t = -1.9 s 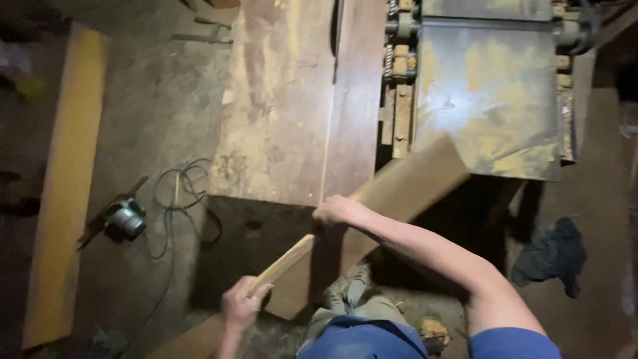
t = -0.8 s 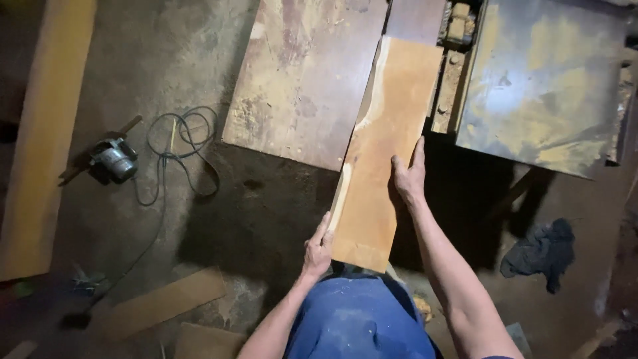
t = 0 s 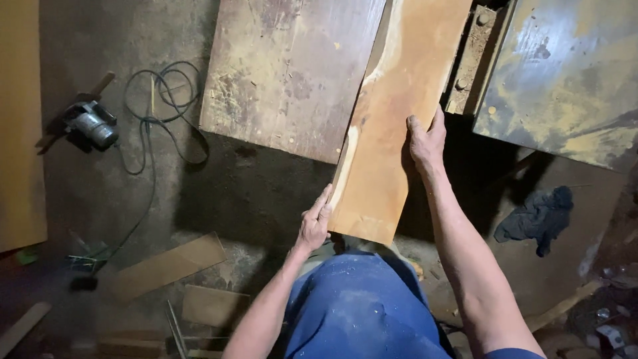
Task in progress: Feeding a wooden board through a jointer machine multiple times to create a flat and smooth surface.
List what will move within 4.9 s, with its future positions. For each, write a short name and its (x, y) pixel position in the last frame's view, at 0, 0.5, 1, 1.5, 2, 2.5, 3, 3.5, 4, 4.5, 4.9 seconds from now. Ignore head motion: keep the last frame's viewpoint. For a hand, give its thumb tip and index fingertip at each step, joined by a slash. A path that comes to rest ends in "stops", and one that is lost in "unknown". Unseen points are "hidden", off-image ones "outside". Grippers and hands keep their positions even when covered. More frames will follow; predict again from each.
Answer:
orange-brown wooden board with a pale edge: (397, 105) (401, 98) (398, 101) (410, 98) (410, 98) (410, 98) (410, 101) (406, 97) (406, 91) stops
left hand: (328, 205)/(331, 186) (332, 203)/(332, 184) (321, 195)/(325, 177) (299, 205)/(303, 192) (307, 197)/(311, 185) (313, 200)/(315, 187) (314, 201)/(314, 188) (327, 206)/(325, 186) (332, 198)/(329, 180) (335, 194)/(332, 175) (334, 191)/(332, 172)
right hand: (409, 116)/(433, 97) (409, 110)/(428, 92) (440, 105)/(432, 99) (429, 205)/(413, 199) (430, 205)/(413, 195) (426, 207)/(409, 199) (427, 216)/(414, 206) (412, 174)/(429, 159) (406, 144)/(430, 121) (409, 140)/(433, 117) (408, 137)/(434, 113)

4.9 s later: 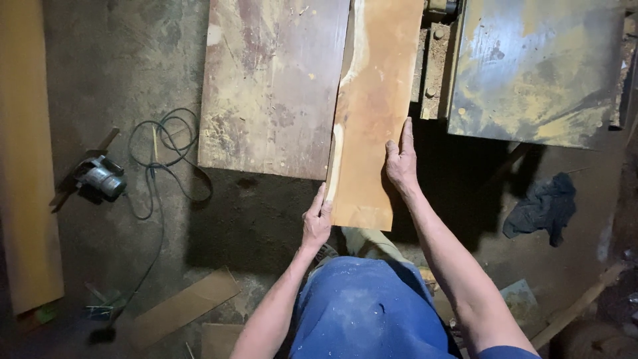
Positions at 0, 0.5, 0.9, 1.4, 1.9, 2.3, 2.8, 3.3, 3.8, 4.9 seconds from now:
orange-brown wooden board with a pale edge: (375, 100) (372, 106) (372, 104) (370, 102) (371, 92) (373, 81) (375, 67) (377, 47) (379, 20) outside
left hand: (328, 202)/(324, 185) (328, 210)/(324, 193) (328, 208)/(323, 190) (328, 204)/(323, 187) (329, 192)/(327, 178) (331, 185)/(328, 170) (334, 168)/(329, 153) (335, 150)/(331, 135) (336, 127)/(333, 113) (338, 87)/(337, 70)
right hand: (389, 142)/(408, 117) (388, 149)/(407, 124) (388, 149)/(407, 124) (389, 144)/(405, 119) (391, 132)/(400, 109) (392, 122)/(401, 100) (394, 106)/(404, 84) (396, 88)/(405, 66) (397, 65)/(407, 42) (395, 24)/outside

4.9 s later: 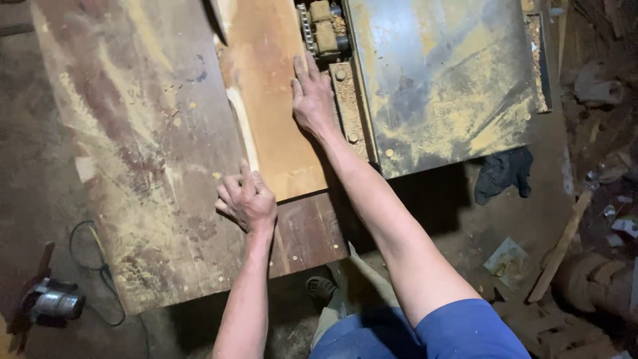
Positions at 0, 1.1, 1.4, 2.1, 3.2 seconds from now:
orange-brown wooden board with a pale edge: (261, 50) (255, 1) outside outside outside
left hand: (253, 175)/(245, 160) (318, 127)/(305, 107) (326, 114)/(302, 94) (325, 75)/(291, 49) outside
right hand: (292, 81)/(295, 53) (282, 44)/(286, 7) (281, 35)/(284, 0) outside outside

